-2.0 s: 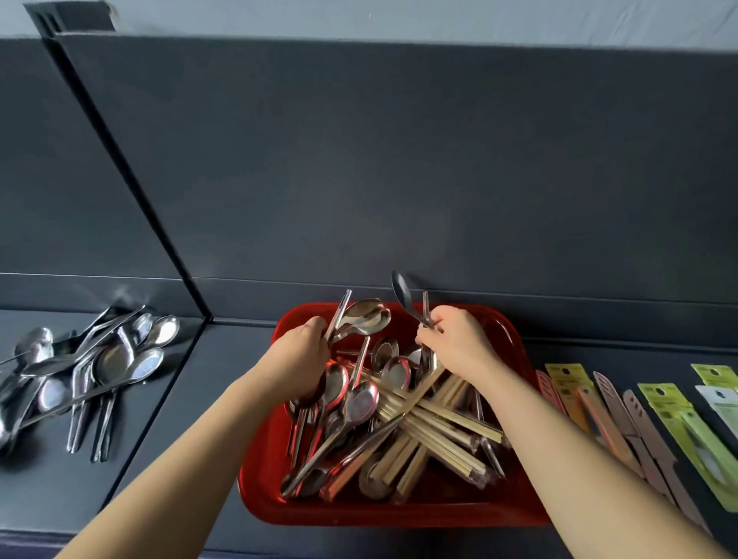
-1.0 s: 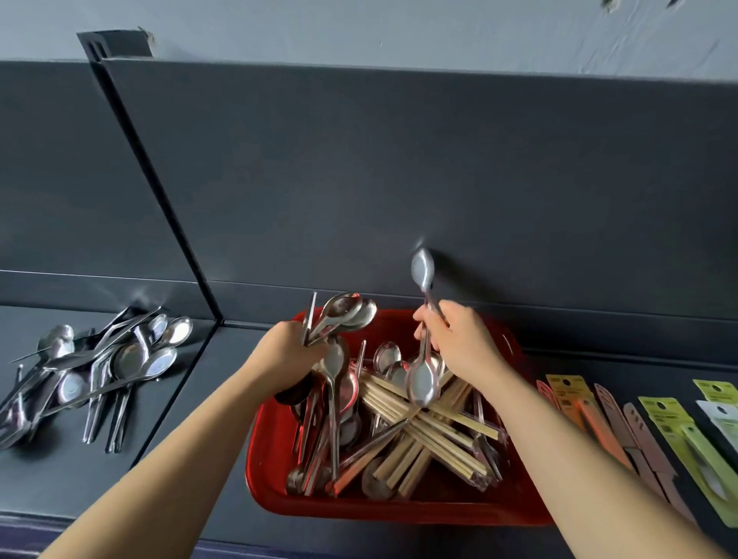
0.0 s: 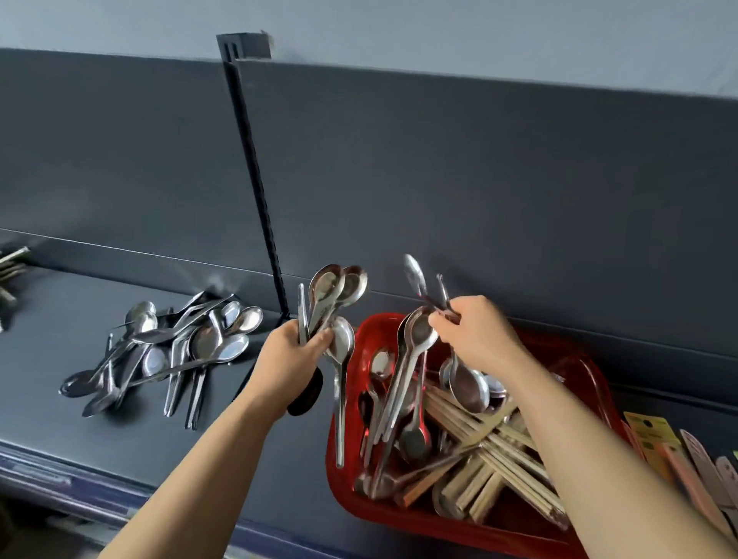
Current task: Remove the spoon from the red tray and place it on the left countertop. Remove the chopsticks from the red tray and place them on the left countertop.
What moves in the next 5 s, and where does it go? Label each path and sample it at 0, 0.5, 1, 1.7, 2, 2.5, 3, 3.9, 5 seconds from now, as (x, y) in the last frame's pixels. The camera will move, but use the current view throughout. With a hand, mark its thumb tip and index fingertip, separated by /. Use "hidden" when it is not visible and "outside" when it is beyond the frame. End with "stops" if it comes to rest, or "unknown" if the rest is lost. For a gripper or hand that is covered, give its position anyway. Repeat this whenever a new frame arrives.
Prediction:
bunch of metal spoons: (323, 317) (158, 301) (152, 322) hidden hidden hidden hidden hidden hidden
bunch of metal spoons: (434, 332) (235, 317) (222, 339) hidden hidden hidden hidden hidden hidden
bunch of wrapped wooden chopsticks: hidden hidden hidden hidden hidden (497, 419) (488, 412) (478, 357) (495, 393)
bunch of wrapped wooden chopsticks: (496, 452) (496, 452) (496, 452) (496, 452) (496, 452) (499, 455) (506, 463) (491, 446) (600, 390)
left hand: (329, 327)/(329, 345) (163, 307)/(151, 320) (165, 322)/(152, 322) (171, 316)/(176, 302) (283, 333)/(292, 320) (466, 429)/(469, 399) (473, 438)/(462, 430) (486, 379)/(475, 376) (489, 427)/(476, 414)
right hand: (434, 315)/(456, 333) (243, 302)/(251, 310) (223, 327)/(230, 327) (247, 339)/(265, 321) (368, 362)/(381, 345) (520, 450)/(538, 436) (539, 454)/(535, 454) (505, 475)/(518, 453) (637, 453)/(620, 457)

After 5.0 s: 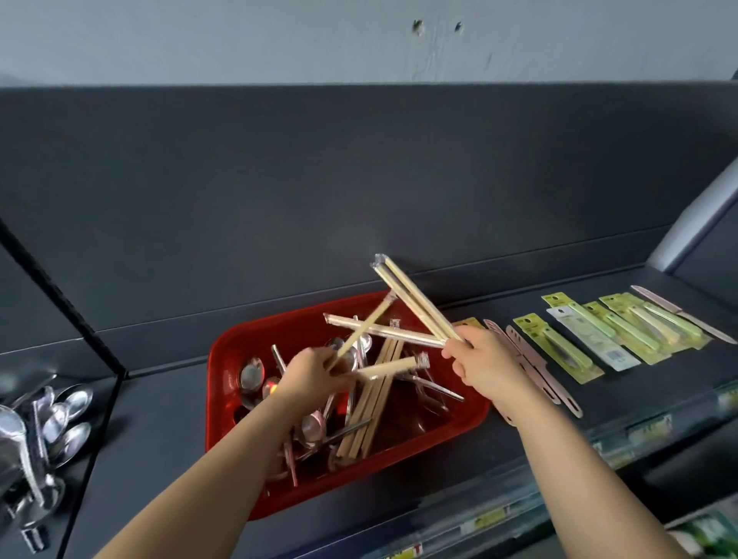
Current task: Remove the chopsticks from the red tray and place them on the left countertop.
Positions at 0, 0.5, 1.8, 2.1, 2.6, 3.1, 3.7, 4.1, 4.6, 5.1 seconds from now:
bunch of wrapped wooden chopsticks: (352, 352) (279, 310) (373, 353) (370, 354) (373, 353) (306, 282) outside hidden outside outside
bunch of wrapped wooden chopsticks: (417, 313) (375, 273) (434, 304) (430, 301) (431, 297) (401, 258) outside outside outside outside
left hand: (356, 381)/(344, 376) (293, 296)/(290, 314) (391, 410)/(362, 383) (376, 395)/(365, 391) (385, 410)/(366, 390) (345, 303)/(330, 309) outside outside outside outside
right hand: (450, 346)/(441, 354) (401, 314)/(387, 322) (454, 339)/(443, 347) (450, 339)/(440, 344) (452, 338)/(441, 345) (422, 305)/(407, 310) (25, 394)/(17, 421) outside outside outside

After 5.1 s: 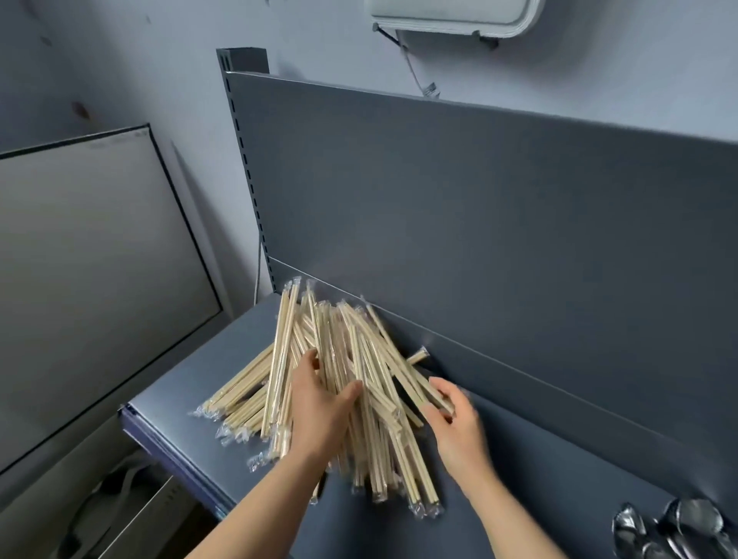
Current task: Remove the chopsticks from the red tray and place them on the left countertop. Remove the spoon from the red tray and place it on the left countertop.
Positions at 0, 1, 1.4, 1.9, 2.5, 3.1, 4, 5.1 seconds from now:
bunch of wrapped wooden chopsticks: (401, 363) (396, 380) (396, 380) hidden hidden hidden hidden hidden
left hand: (362, 380)/(316, 346) (355, 392)/(358, 369) (488, 544)/(502, 526) outside unknown
right hand: (427, 405)/(425, 381) (476, 447)/(488, 426) outside unknown

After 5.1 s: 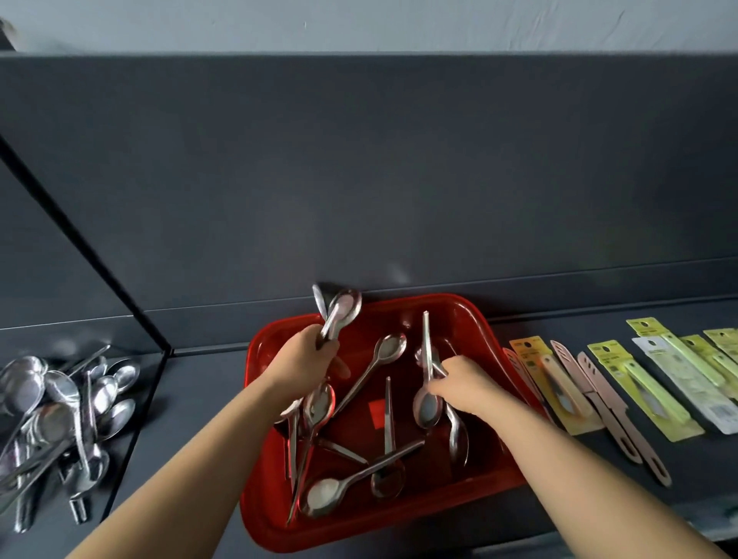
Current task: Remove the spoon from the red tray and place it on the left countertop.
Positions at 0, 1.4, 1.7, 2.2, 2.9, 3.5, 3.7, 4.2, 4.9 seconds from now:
bunch of metal spoons: (327, 334) (295, 349) (209, 346) outside outside hidden hidden hidden hidden
bunch of metal spoons: (436, 380) (419, 293) (348, 294) (99, 384) (79, 418) hidden hidden hidden hidden
bunch of metal spoons: hidden hidden hidden (363, 367) (363, 367) (363, 367) (363, 367) (366, 369) (279, 321)
bunch of metal spoons: hidden hidden hidden hidden hidden hidden hidden (334, 464) (322, 438)
left hand: (333, 342)/(334, 351) (302, 338)/(317, 347) (217, 331)/(238, 337) outside outside outside (89, 377)/(95, 354) (359, 392)/(351, 369) (272, 351)/(273, 357)
right hand: (426, 386)/(434, 387) (403, 287)/(413, 311) (329, 284)/(344, 311) (66, 384)/(74, 404) (83, 408)/(81, 402) (125, 391)/(134, 366) (214, 373)/(212, 348) (392, 415)/(400, 392) (327, 441)/(336, 427)

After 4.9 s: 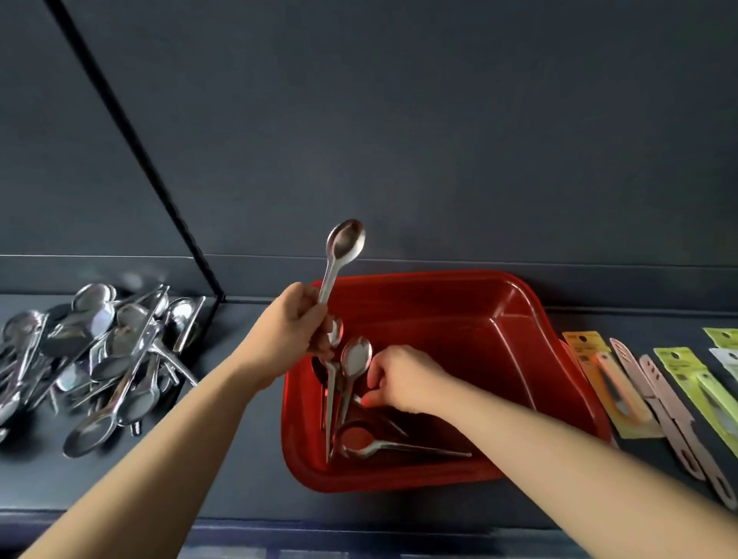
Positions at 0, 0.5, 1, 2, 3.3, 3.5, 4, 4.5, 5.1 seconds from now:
bunch of metal spoons: (331, 277) (294, 309) (318, 321) (334, 297) (380, 311) (375, 307) (364, 316) (391, 305) (412, 310)
bunch of metal spoons: (357, 398) (349, 382) (409, 374) (435, 363) (456, 349) (458, 352) (451, 338) (506, 324) (511, 323)
left hand: (321, 305)/(322, 311) (278, 344)/(283, 348) (343, 358)/(310, 350) (357, 333)/(335, 336) (422, 350)/(389, 335) (412, 352)/(381, 330) (385, 340)/(377, 346) (427, 318)/(400, 332) (436, 333)/(418, 329)
right hand: (363, 401)/(373, 389) (310, 388)/(363, 375) (383, 362)/(413, 367) (456, 453)/(461, 441) (448, 362)/(472, 361) (449, 369)/(463, 359) (463, 356)/(471, 364) (515, 338)/(501, 336) (521, 346)/(498, 326)

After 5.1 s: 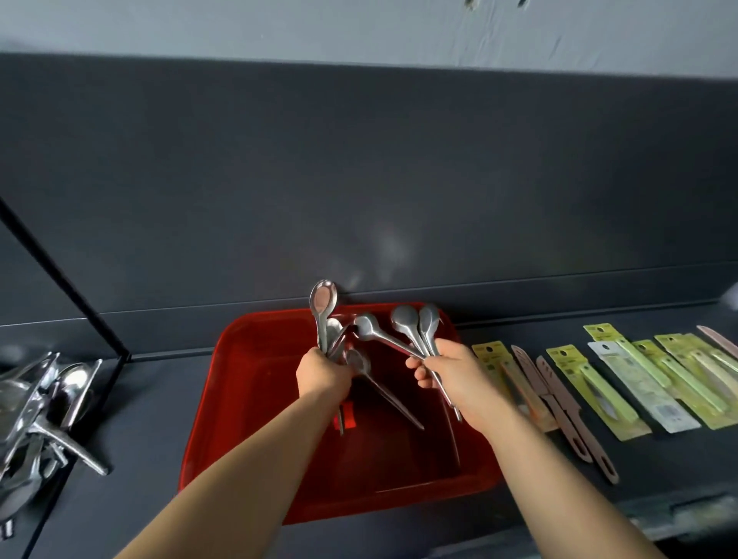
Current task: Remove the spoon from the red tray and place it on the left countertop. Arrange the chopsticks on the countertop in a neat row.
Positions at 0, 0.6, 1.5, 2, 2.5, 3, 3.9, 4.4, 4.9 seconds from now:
bunch of metal spoons: (331, 343) (48, 323) outside outside hidden hidden hidden hidden hidden
bunch of metal spoons: (420, 345) (207, 324) (18, 414) outside hidden hidden hidden hidden hidden
left hand: (356, 363)/(338, 362) (96, 327)/(70, 345) outside outside outside outside outside outside outside
right hand: (429, 365)/(407, 349) (219, 356)/(191, 349) (9, 418)/(29, 390) outside outside outside outside outside outside

